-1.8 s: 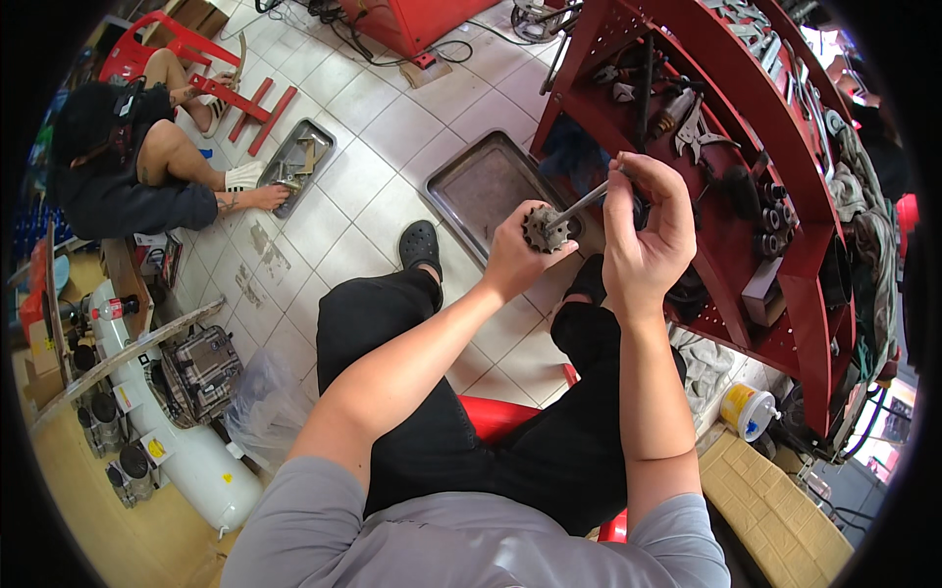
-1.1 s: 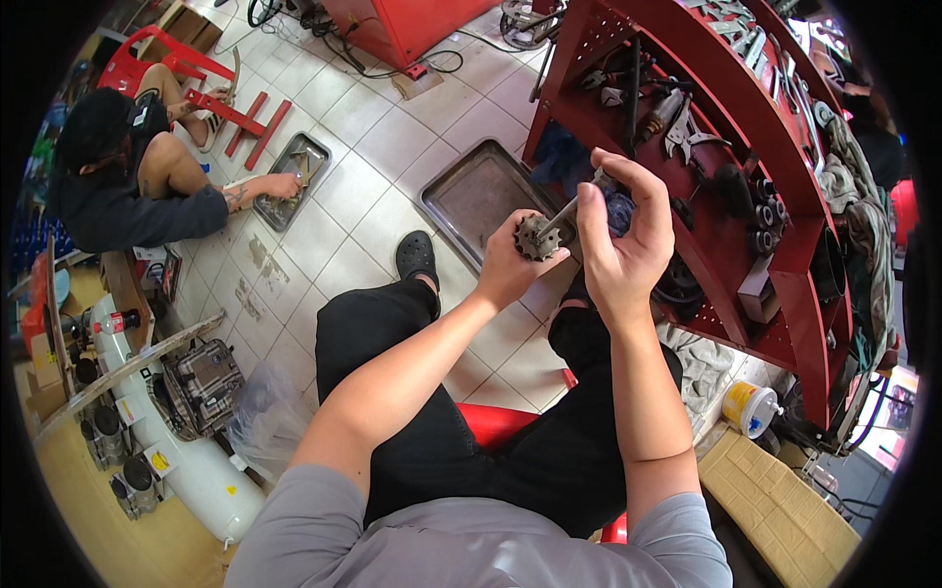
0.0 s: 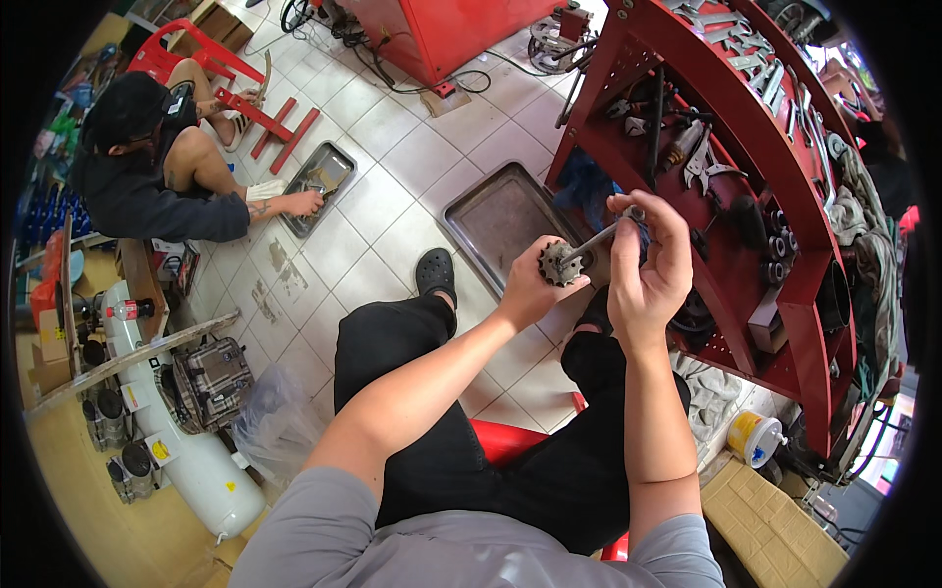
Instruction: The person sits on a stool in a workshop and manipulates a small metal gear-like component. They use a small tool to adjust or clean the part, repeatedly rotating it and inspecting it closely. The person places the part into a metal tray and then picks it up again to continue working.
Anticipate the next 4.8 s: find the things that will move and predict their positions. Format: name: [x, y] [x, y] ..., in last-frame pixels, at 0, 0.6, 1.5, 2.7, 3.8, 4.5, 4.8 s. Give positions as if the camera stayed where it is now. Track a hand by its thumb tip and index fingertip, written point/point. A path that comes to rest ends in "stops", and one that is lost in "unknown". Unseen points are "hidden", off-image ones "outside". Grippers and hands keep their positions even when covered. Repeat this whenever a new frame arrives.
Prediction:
small metal shaft with toothed gear: [559, 263] [559, 263] [561, 263] [558, 262] [514, 309] [517, 317] [512, 319]
slim metal socket wrench: [596, 240] [598, 237] [602, 247] [596, 241] [549, 293] [540, 285] [547, 303]
left hand: [587, 280]/[568, 251] [587, 279]/[568, 252] [588, 281]/[569, 252] [583, 281]/[570, 249] [523, 288]/[521, 299] [524, 300]/[521, 309] [521, 302]/[518, 310]
right hand: [610, 224]/[624, 207] [615, 223]/[629, 199] [635, 242]/[633, 218] [612, 224]/[614, 202] [561, 286]/[566, 284] [561, 298]/[564, 297] [567, 308]/[568, 310]

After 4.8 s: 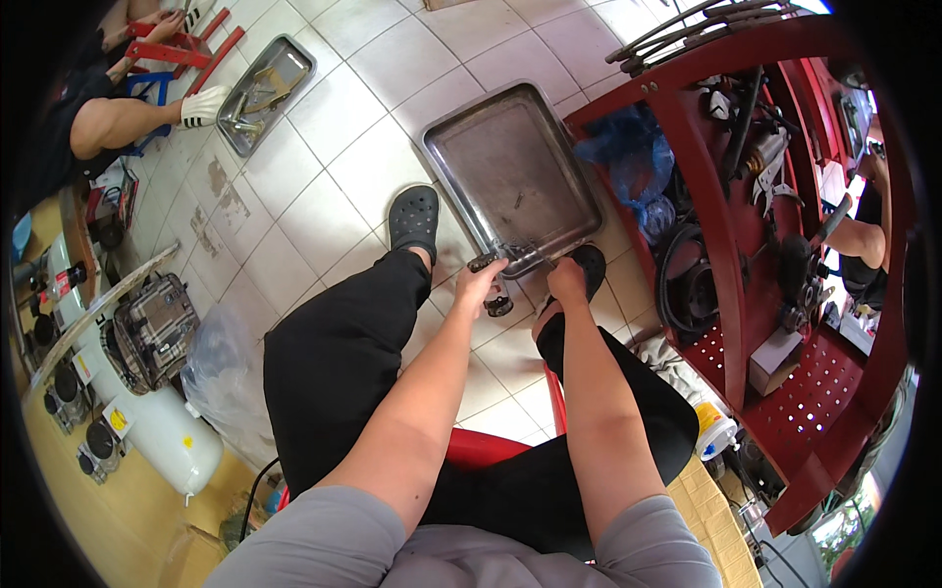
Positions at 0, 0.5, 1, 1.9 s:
small metal shaft with toothed gear: [492, 278] [492, 276] [485, 243] [499, 198]
slim metal socket wrench: [533, 256] [545, 259] [550, 227] [537, 236]
left hand: [506, 261]/[500, 266] [504, 258]/[498, 265] [499, 231]/[488, 234] [518, 201]/[486, 204]
right hand: [556, 268]/[556, 269] [575, 266]/[575, 268] [568, 256]/[567, 250] [549, 242]/[558, 233]

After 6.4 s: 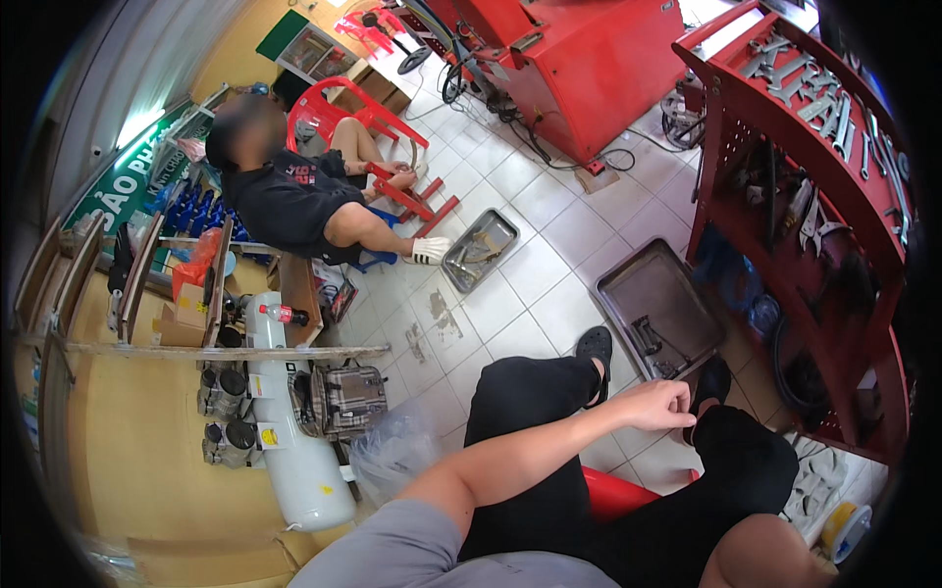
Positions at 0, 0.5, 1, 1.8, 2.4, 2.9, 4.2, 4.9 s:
left hand: [688, 425]/[675, 414] [690, 422]/[676, 411] [694, 416]/[686, 405] [684, 356]/[666, 355] [652, 369]/[632, 369] [615, 410]/[589, 404] [578, 495]/[548, 487] [653, 400]/[650, 392]

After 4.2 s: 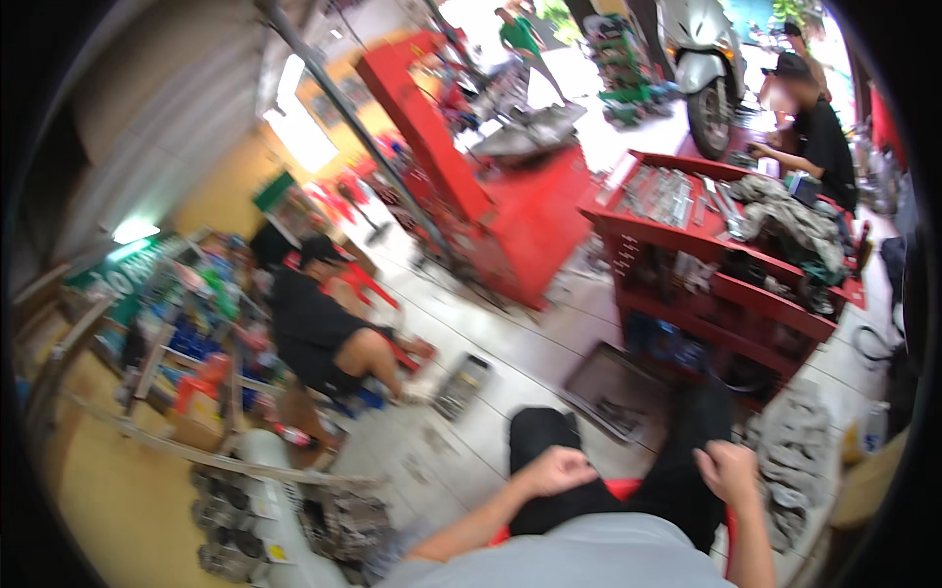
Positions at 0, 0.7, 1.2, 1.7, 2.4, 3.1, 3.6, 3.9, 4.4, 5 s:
small metal shaft with toothed gear: [611, 410] [611, 410] [611, 410] [602, 407] [600, 370] [599, 414] [594, 448] [574, 449] [615, 443] [626, 454]
slim metal socket wrench: [628, 412] [628, 412] [628, 412] [628, 412] [640, 416] [643, 424] [625, 471] [603, 468] [620, 443] [641, 456]
left hand: [595, 476]/[572, 480] [625, 442]/[621, 440] [609, 428]/[609, 428] [617, 410]/[596, 422] [613, 371]/[596, 374] [618, 420]/[590, 401] [616, 450]/[588, 436] [595, 449]/[567, 438] [633, 452]/[611, 424] [641, 469]/[625, 440]
right hand: [702, 459]/[714, 462] [641, 421]/[644, 416] [651, 425]/[656, 422] [652, 426]/[655, 423] [649, 406]/[656, 406] [657, 404]/[662, 385] [627, 473]/[641, 459] [599, 486]/[618, 471] [614, 445]/[625, 429] [641, 472]/[655, 452]

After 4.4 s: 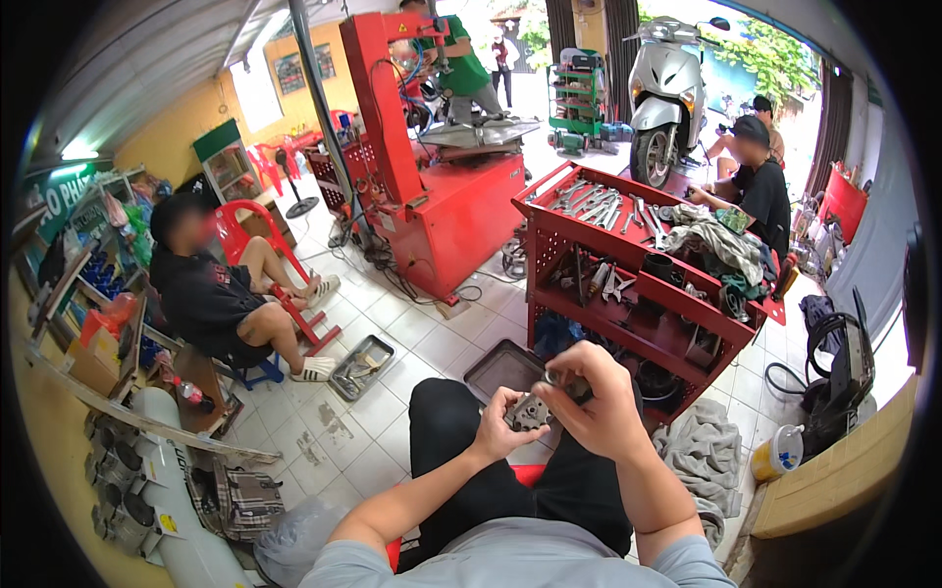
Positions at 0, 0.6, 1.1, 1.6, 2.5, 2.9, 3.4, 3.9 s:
small metal shaft with toothed gear: [530, 413] [540, 431] [542, 441] [537, 454] [537, 434] [531, 444] [531, 449] [539, 439]
slim metal socket wrench: [543, 391] [566, 407] [574, 447] [523, 476] [553, 425] [539, 439] [542, 443] [552, 430]
left hand: [546, 428]/[525, 399] [553, 449]/[537, 420] [564, 460]/[543, 423] [561, 474]/[533, 435] [556, 449]/[531, 419] [548, 462]/[524, 429] [550, 465]/[534, 431] [557, 456]/[541, 421]
right hand: [538, 389]/[551, 369] [566, 421]/[582, 395] [585, 449]/[607, 431] [548, 445]/[569, 418] [561, 401]/[577, 386] [543, 439]/[543, 414] [546, 438]/[542, 416] [540, 432]/[565, 420]

